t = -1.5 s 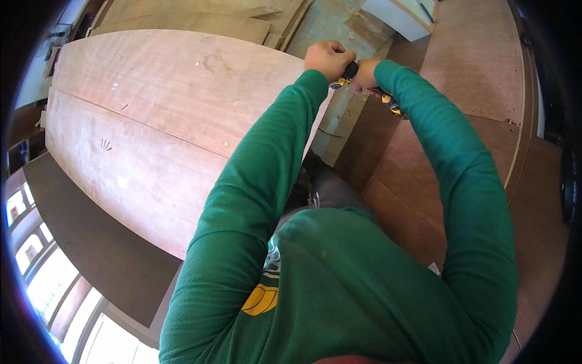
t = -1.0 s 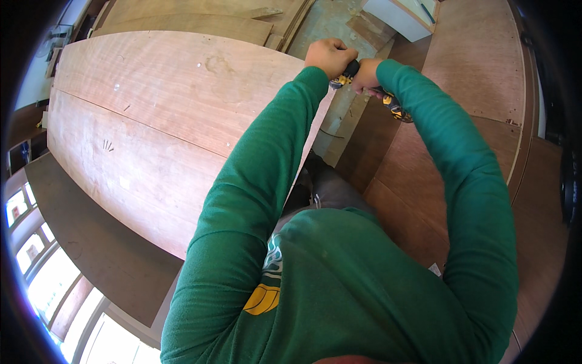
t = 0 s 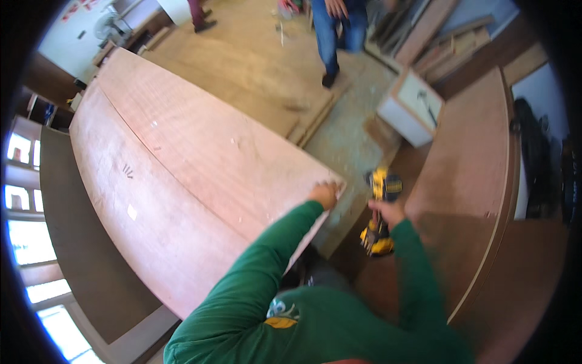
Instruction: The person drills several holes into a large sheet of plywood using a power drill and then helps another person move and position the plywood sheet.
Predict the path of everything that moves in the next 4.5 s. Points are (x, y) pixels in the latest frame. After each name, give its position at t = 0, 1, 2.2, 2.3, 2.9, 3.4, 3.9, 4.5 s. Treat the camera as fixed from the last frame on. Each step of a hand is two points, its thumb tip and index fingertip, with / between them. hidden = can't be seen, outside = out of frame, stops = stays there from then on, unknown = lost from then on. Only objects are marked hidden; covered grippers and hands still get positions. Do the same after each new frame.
yellow and black cordless drill: (379, 202) (371, 237) (367, 236) (367, 235) (354, 228) (340, 249) (259, 286) (243, 328)
left hand: (333, 197)/(339, 185) (351, 193)/(347, 189) (227, 239)/(230, 238) (220, 238)/(223, 237) (212, 297)/(210, 293) (230, 347)/(232, 347) (222, 357)/(222, 355) (220, 351)/(222, 354)
right hand: (370, 203)/(374, 201) (363, 233)/(366, 235) (361, 244)/(363, 244) (360, 244)/(362, 243) (355, 241)/(360, 240) (343, 266)/(347, 265) (267, 297)/(267, 294) (243, 332)/(245, 331)

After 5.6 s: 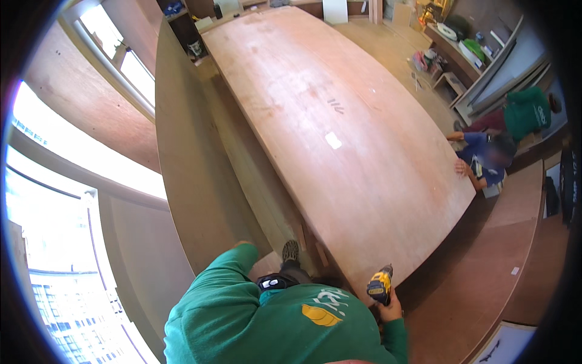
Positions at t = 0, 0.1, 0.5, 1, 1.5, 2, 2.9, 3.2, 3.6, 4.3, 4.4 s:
yellow and black cordless drill: (380, 288) (376, 286) (375, 275) (342, 238) (346, 196) (351, 186) stops
single dark screw: (372, 107) (372, 107) (372, 107) (372, 107) (372, 107) (372, 107) (372, 107) (363, 116) (351, 129) (353, 214) (352, 215)
left hand: (248, 253)/(245, 252) (247, 250)/(245, 248) (236, 226)/(233, 225) (299, 123)/(302, 122) (337, 121)/(329, 104) (334, 114)/(333, 113) (335, 115)/(335, 114) (332, 114)/(331, 114) (332, 117)/(331, 117) (338, 123)/(336, 123) (335, 124)/(334, 124)
right hand: (376, 303)/(389, 285) (373, 301)/(389, 283) (363, 288)/(383, 270) (336, 258)/(360, 239) (342, 213)/(361, 194) (348, 201)/(362, 183) (379, 120)/(380, 117) (375, 117)/(377, 117) (355, 140)/(356, 142) (353, 229)/(353, 231) (352, 229)/(352, 231)

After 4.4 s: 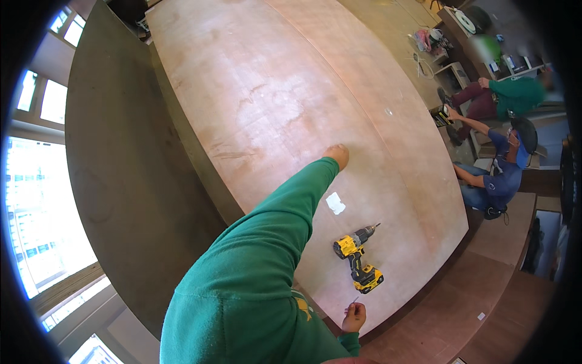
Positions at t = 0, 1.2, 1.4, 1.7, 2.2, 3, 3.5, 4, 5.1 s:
yellow and black cordless drill: (356, 258) (356, 258) (353, 255) (356, 251) (367, 248) (421, 171) stops
bunch of dark screws: hidden (318, 265) (315, 248) hidden hidden hidden hidden hidden hidden
left hand: (341, 156)/(339, 154) (330, 252)/(325, 260) (326, 239)/(320, 245) (312, 172)/(313, 168) (314, 167)/(319, 161) (320, 168)/(324, 160) (325, 170)/(329, 163) (259, 132)/(263, 132) (175, 49)/(170, 52)
right hand: (352, 303)/(351, 305) (343, 273)/(348, 272) (350, 272)/(360, 265) (351, 268)/(361, 261) (363, 259)/(373, 253) (421, 181)/(426, 174) (343, 256)/(360, 243) (288, 297)/(301, 291) (231, 134)/(224, 150)

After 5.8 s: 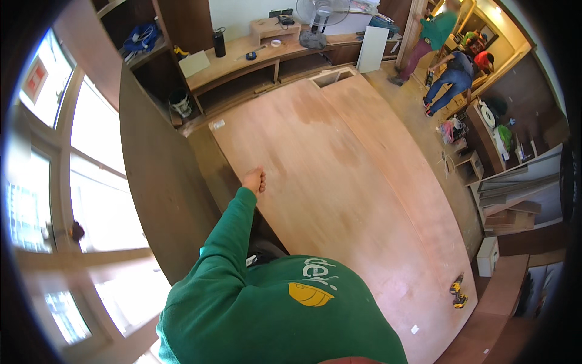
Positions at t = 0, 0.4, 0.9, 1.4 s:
left hand: (263, 166)/(264, 174) (215, 162)/(213, 163) (202, 140)/(201, 147) (197, 134)/(197, 138)
right hand: (358, 306)/(361, 301) (331, 277)/(333, 273) (325, 257)/(323, 255) (290, 221)/(284, 235)

